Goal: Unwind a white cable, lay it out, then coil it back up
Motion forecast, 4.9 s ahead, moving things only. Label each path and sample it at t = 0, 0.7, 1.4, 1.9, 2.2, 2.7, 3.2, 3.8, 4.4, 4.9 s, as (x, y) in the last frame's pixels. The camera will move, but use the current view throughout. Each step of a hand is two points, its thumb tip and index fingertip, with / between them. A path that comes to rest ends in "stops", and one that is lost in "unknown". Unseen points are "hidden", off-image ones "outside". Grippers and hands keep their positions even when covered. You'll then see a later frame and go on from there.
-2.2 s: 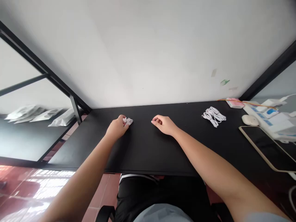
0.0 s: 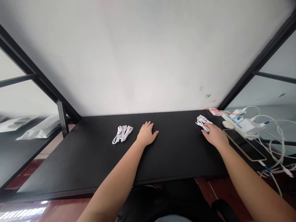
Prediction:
white USB cable: (203, 125) (174, 126) (161, 129) (158, 130) (157, 128) (156, 126) (158, 126) stops
left hand: (158, 131)/(153, 124) (166, 130)/(164, 126) (162, 127)/(161, 125) (162, 128)/(159, 125) (161, 127)/(157, 124) (160, 126)/(156, 123) (160, 127)/(157, 123) (162, 126)/(159, 123) (163, 127)/(159, 124) (163, 128)/(159, 124)
right hand: (203, 130)/(204, 126) (176, 129)/(177, 128) (163, 126)/(164, 128) (161, 125)/(162, 126) (161, 126)/(162, 125) (161, 123)/(162, 124) (161, 123)/(162, 125) (164, 125)/(164, 124) (166, 125)/(165, 126) (163, 124)/(164, 129)

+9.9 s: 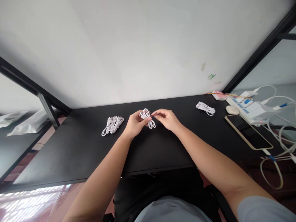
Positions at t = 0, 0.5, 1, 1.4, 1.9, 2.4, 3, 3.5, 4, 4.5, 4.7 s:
white USB cable: (148, 118) (146, 116) (143, 115) (142, 113) (142, 114) (144, 115) (151, 115) (150, 117) (152, 120) (152, 117) (151, 117)
left hand: (152, 118)/(151, 114) (150, 116)/(148, 112) (148, 114)/(146, 111) (146, 112)/(144, 112) (146, 113)/(144, 110) (145, 113)/(143, 112) (149, 119)/(146, 110) (145, 113)/(143, 112) (142, 111)/(142, 110) stops
right hand: (154, 115)/(152, 116) (155, 118)/(151, 118) (152, 120)/(149, 120) (151, 120)/(149, 120) (153, 120)/(152, 121) (157, 116)/(155, 113) (152, 120)/(151, 116) (157, 116)/(154, 113) (162, 107)/(163, 112) (162, 107)/(159, 110) (161, 107)/(159, 111)

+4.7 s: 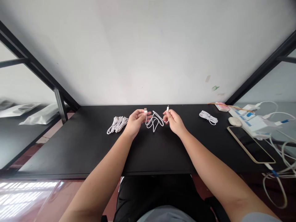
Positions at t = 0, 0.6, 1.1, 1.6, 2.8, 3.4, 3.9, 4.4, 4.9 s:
left hand: (147, 113)/(146, 112) (148, 114)/(147, 114) (149, 114)/(147, 114) (150, 114)/(149, 113) (152, 121)/(151, 121) (151, 119)/(150, 118) (151, 118)/(150, 117) (149, 116)/(147, 117) (135, 113)/(134, 113)
right hand: (166, 112)/(164, 116) (165, 113)/(162, 117) (163, 114)/(163, 118) (162, 114)/(162, 116) (162, 118)/(162, 118) (161, 118)/(162, 118) (161, 117)/(162, 118) (162, 116)/(164, 117) (182, 105)/(178, 105)

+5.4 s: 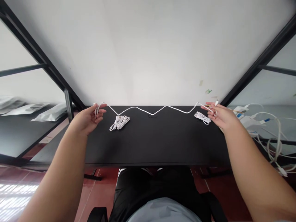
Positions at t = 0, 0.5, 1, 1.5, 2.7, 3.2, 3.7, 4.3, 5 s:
white USB cable: (153, 113) (155, 126) (155, 126) (156, 126) (157, 126) (157, 127) (155, 130) (156, 119) (153, 118)
left hand: (99, 104)/(105, 106) (140, 113)/(142, 115) (138, 116)/(142, 117) (136, 113)/(137, 118) (136, 112)/(139, 118) (141, 115)/(140, 118) (151, 128)/(144, 122) unknown
right hand: (208, 106)/(207, 105) (175, 115)/(172, 113) (172, 117)/(170, 116) (176, 115)/(172, 113) (177, 113)/(173, 111) (176, 114)/(173, 112) (160, 129)/(163, 125) (164, 113)/(164, 121) (155, 112)/(150, 117)

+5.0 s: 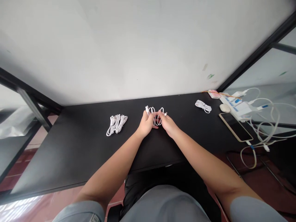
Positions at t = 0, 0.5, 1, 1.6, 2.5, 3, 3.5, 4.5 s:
white USB cable: (155, 116) (149, 112) (144, 108) (147, 110) (150, 110) stops
left hand: (157, 113)/(154, 113) (156, 115)/(152, 113) (146, 108)/(146, 116) (148, 113)/(147, 118) unknown
right hand: (158, 110)/(152, 115) (153, 116)/(149, 114) (157, 113)/(156, 111) (156, 111)/(156, 114) (155, 114)/(154, 117) (155, 114)/(154, 118) (155, 113)/(156, 117) (157, 113)/(158, 117)

